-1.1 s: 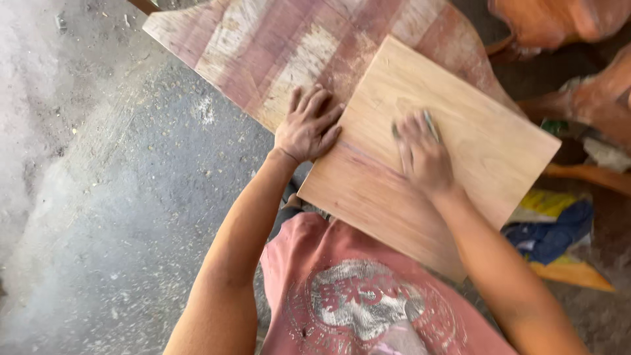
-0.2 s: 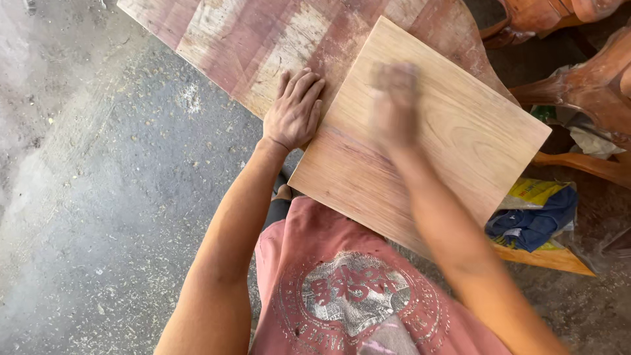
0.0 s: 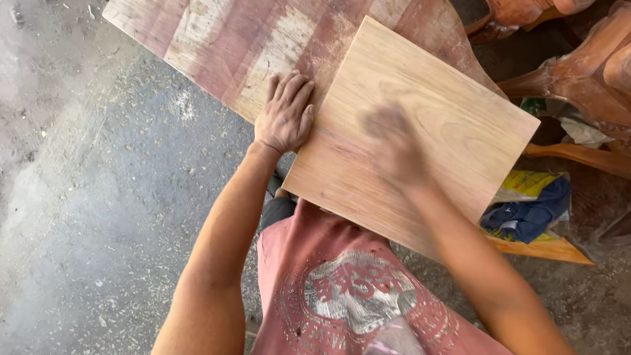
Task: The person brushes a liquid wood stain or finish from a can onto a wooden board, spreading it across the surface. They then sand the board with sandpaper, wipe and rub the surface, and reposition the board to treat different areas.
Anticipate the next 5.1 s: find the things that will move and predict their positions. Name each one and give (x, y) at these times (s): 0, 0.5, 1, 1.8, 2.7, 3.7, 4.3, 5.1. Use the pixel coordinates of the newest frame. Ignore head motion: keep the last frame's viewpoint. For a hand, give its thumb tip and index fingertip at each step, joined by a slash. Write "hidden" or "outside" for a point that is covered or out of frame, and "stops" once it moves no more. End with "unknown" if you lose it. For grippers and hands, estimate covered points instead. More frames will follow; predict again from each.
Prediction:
folded gray sandpaper: (383, 120) (450, 135) (496, 160) (381, 96) (414, 141) (476, 194) (378, 93) (448, 84)
left hand: (309, 109)/(309, 83) (322, 117)/(308, 83) (317, 113)/(307, 84) (309, 103)/(309, 80) (331, 119)/(339, 68) (341, 115)/(351, 66) (333, 104)/(342, 64) (333, 104)/(337, 65)
right hand: (383, 137)/(376, 112) (415, 140)/(409, 110) (406, 137)/(409, 108) (373, 104)/(377, 78) (437, 157)/(428, 137) (448, 180)/(450, 182) (441, 133)/(461, 121) (442, 79)/(458, 68)

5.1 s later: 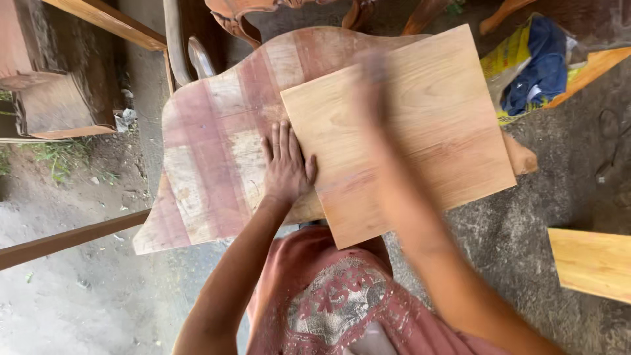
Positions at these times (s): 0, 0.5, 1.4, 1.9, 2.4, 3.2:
folded gray sandpaper: (371, 63) (322, 89) (462, 31) (412, 52) (441, 34) (424, 148)
right hand: (363, 65)/(366, 46) (349, 72)/(346, 54) (433, 33)/(438, 14) (447, 19)/(444, 22) (433, 25)/outside (406, 163)/(407, 140)

